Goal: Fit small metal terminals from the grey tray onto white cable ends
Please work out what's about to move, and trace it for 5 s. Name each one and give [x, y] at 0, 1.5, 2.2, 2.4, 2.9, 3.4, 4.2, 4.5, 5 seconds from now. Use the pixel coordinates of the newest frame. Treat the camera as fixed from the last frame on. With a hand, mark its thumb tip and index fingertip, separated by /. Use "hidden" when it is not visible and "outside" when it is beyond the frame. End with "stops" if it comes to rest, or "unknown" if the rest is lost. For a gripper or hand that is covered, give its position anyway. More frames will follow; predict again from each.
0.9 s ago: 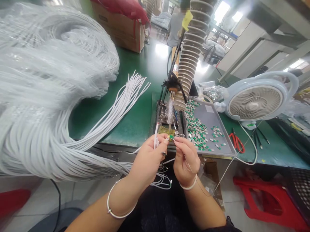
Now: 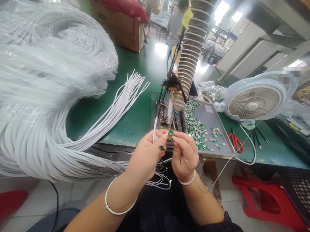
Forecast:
bunch of white cable ends: [155, 134] [155, 143] [155, 137] [154, 134] [153, 134] [154, 138] [151, 153] [149, 147] [152, 144]
thin silver solder wire: [211, 189] [211, 189] [213, 185] [213, 183] [212, 182] [213, 184] [235, 193] [235, 190] [231, 190]
small green and metal terminal: [171, 132] [170, 141] [169, 133] [168, 130] [168, 129] [167, 133] [172, 152] [174, 159] [174, 159]
left hand: [153, 133]/[146, 141] [152, 144]/[149, 150] [151, 136]/[148, 140] [151, 133]/[148, 138] [150, 132]/[148, 136] [149, 137]/[148, 141] [140, 146]/[140, 154] [143, 145]/[142, 150] [147, 145]/[147, 145]
right hand: [159, 143]/[155, 138] [159, 144]/[153, 142] [161, 144]/[157, 138] [160, 142]/[155, 137] [159, 140]/[154, 135] [158, 144]/[153, 139] [185, 138]/[178, 135] [176, 135]/[173, 133] [174, 135]/[170, 135]

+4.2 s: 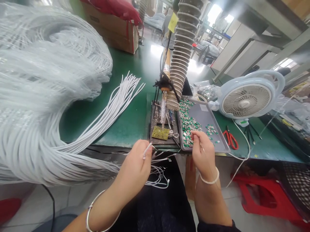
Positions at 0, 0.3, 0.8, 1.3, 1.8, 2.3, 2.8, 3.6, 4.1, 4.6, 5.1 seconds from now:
bunch of white cable ends: [146, 152] [144, 147] [147, 143] [149, 141] [151, 141] [151, 143] [154, 145] [155, 148] [152, 147] [152, 147] [151, 143]
thin silver solder wire: [226, 187] [227, 184] [224, 184] [219, 194] [209, 191] [207, 191] [206, 185] [210, 187] [207, 186] [206, 186] [203, 183]
small green and metal terminal: [167, 151] [169, 158] [169, 158] [169, 158] hidden hidden hidden hidden hidden hidden hidden
small green and metal terminal: hidden hidden [184, 134] [180, 139] [167, 140] [166, 141] [165, 143] [167, 151] [167, 144] [166, 144] [166, 141]
left hand: [135, 146]/[136, 154] [138, 145]/[137, 150] [142, 144]/[142, 145] [143, 140]/[146, 145] [150, 141]/[145, 146] [145, 142]/[144, 144] [147, 146]/[146, 149] [149, 148]/[148, 153] [147, 146]/[147, 146] [146, 146]/[145, 152] [144, 142]/[143, 147]
right hand: [179, 136]/[172, 133] [171, 134]/[168, 132] [169, 134]/[166, 134] [168, 137]/[166, 135] [154, 141]/[154, 140] [154, 142]/[150, 143] [151, 144]/[148, 150] [151, 148]/[151, 152] [154, 143]/[150, 142] [153, 144]/[150, 146] [160, 150]/[160, 138]

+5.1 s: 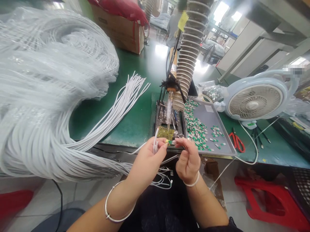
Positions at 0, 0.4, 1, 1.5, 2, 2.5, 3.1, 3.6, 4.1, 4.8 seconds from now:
bunch of white cable ends: [155, 143] [154, 139] [154, 137] [155, 133] [154, 132] [154, 137] [155, 140] [154, 135] stops
thin silver solder wire: [211, 188] [213, 184] [212, 183] [210, 180] [211, 180] [210, 182] [209, 183] [211, 182] stops
small green and metal terminal: [171, 142] [170, 139] [170, 136] [171, 131] [171, 131] [170, 136] [168, 138] [167, 133] stops
left hand: [149, 142]/[148, 148] [151, 139]/[146, 145] [149, 137]/[147, 143] [150, 132]/[148, 137] [149, 132]/[148, 138] [149, 137]/[148, 139] [150, 141]/[148, 146] [150, 136]/[148, 139] [150, 131]/[149, 135] [150, 133]/[147, 137]
right hand: [166, 151]/[165, 139] [160, 148]/[155, 143] [159, 146]/[155, 141] [159, 142]/[154, 136] [159, 141]/[154, 136] [161, 144]/[155, 137] [159, 145]/[153, 140] [160, 143]/[155, 138] [158, 140]/[153, 136] [158, 142]/[152, 137]

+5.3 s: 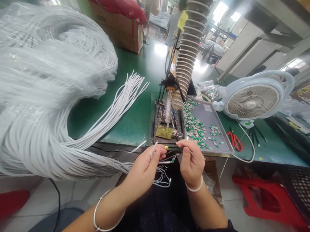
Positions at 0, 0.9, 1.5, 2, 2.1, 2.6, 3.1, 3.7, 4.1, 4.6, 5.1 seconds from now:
bunch of white cable ends: [153, 153] [152, 156] [148, 144] [151, 142] [152, 141] [153, 142] [153, 141] [154, 136] [154, 132] [153, 132] [154, 136]
thin silver solder wire: [218, 184] [233, 196] [231, 183] [221, 192] [216, 193] [209, 191] [209, 193] [208, 184] [206, 181] stops
small green and metal terminal: hidden hidden [190, 132] [184, 139] [180, 140] [169, 139] [168, 140] [169, 135] [170, 131] [170, 130] [169, 134]
left hand: [144, 149]/[150, 152] [146, 157]/[148, 156] [145, 146]/[144, 146] [149, 142]/[146, 143] [150, 141]/[147, 142] [149, 140]/[147, 146] [148, 141]/[145, 146] [148, 135]/[146, 138] [149, 133]/[147, 135] [149, 131]/[148, 132] [148, 135]/[147, 139]
right hand: [168, 148]/[161, 145] [181, 157]/[175, 151] [175, 133]/[172, 133] [170, 139]/[168, 141] [166, 142]/[163, 143] [157, 144]/[155, 141] [158, 145]/[154, 139] [159, 147]/[155, 140] [158, 144]/[153, 137] [158, 143]/[153, 135] [161, 144]/[155, 136]

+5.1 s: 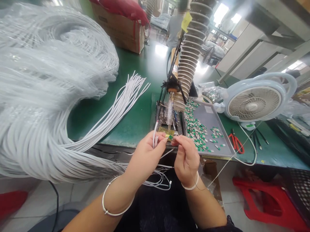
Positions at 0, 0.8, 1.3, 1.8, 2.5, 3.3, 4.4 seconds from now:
bunch of white cable ends: [155, 138] [155, 140] [155, 135] [153, 134] [154, 140] [153, 153] [159, 143]
thin silver solder wire: [208, 187] [209, 187] [214, 185] [212, 185] [212, 188] [235, 193] [220, 203]
small green and metal terminal: [171, 137] [168, 136] [169, 131] [168, 130] [167, 136] hidden hidden
left hand: [150, 138]/[148, 141] [150, 139]/[148, 144] [151, 134]/[148, 139] [150, 134]/[147, 139] [148, 138]/[147, 143] [145, 151]/[144, 156] [152, 142]/[151, 145]
right hand: [162, 146]/[156, 138] [162, 146]/[159, 136] [160, 144]/[154, 138] [159, 143]/[153, 137] [158, 148]/[152, 142] [180, 135]/[177, 133] [164, 144]/[162, 143]

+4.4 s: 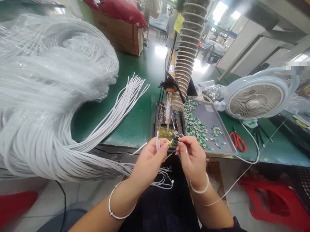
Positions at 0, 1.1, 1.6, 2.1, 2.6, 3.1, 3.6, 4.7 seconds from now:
bunch of white cable ends: [158, 142] [155, 139] [155, 138] [154, 134] [154, 133] [154, 136] [155, 141] [154, 134]
thin silver solder wire: [219, 200] [208, 188] [209, 185] [207, 184] [206, 184] [207, 185] [210, 187] [212, 182]
small green and metal terminal: [175, 141] [170, 138] [171, 135] [170, 132] [170, 131] [169, 135] [169, 141] [168, 129]
left hand: [152, 142]/[150, 144] [151, 138]/[146, 144] [150, 136]/[146, 141] [150, 133]/[146, 138] [150, 131]/[146, 137] [149, 135]/[146, 139] [151, 139]/[151, 143] [150, 134]/[147, 138]
right hand: [163, 143]/[161, 142] [164, 152]/[164, 141] [159, 147]/[154, 141] [158, 144]/[153, 137] [158, 142]/[153, 136] [158, 145]/[153, 139] [159, 142]/[154, 140] [158, 142]/[153, 136]

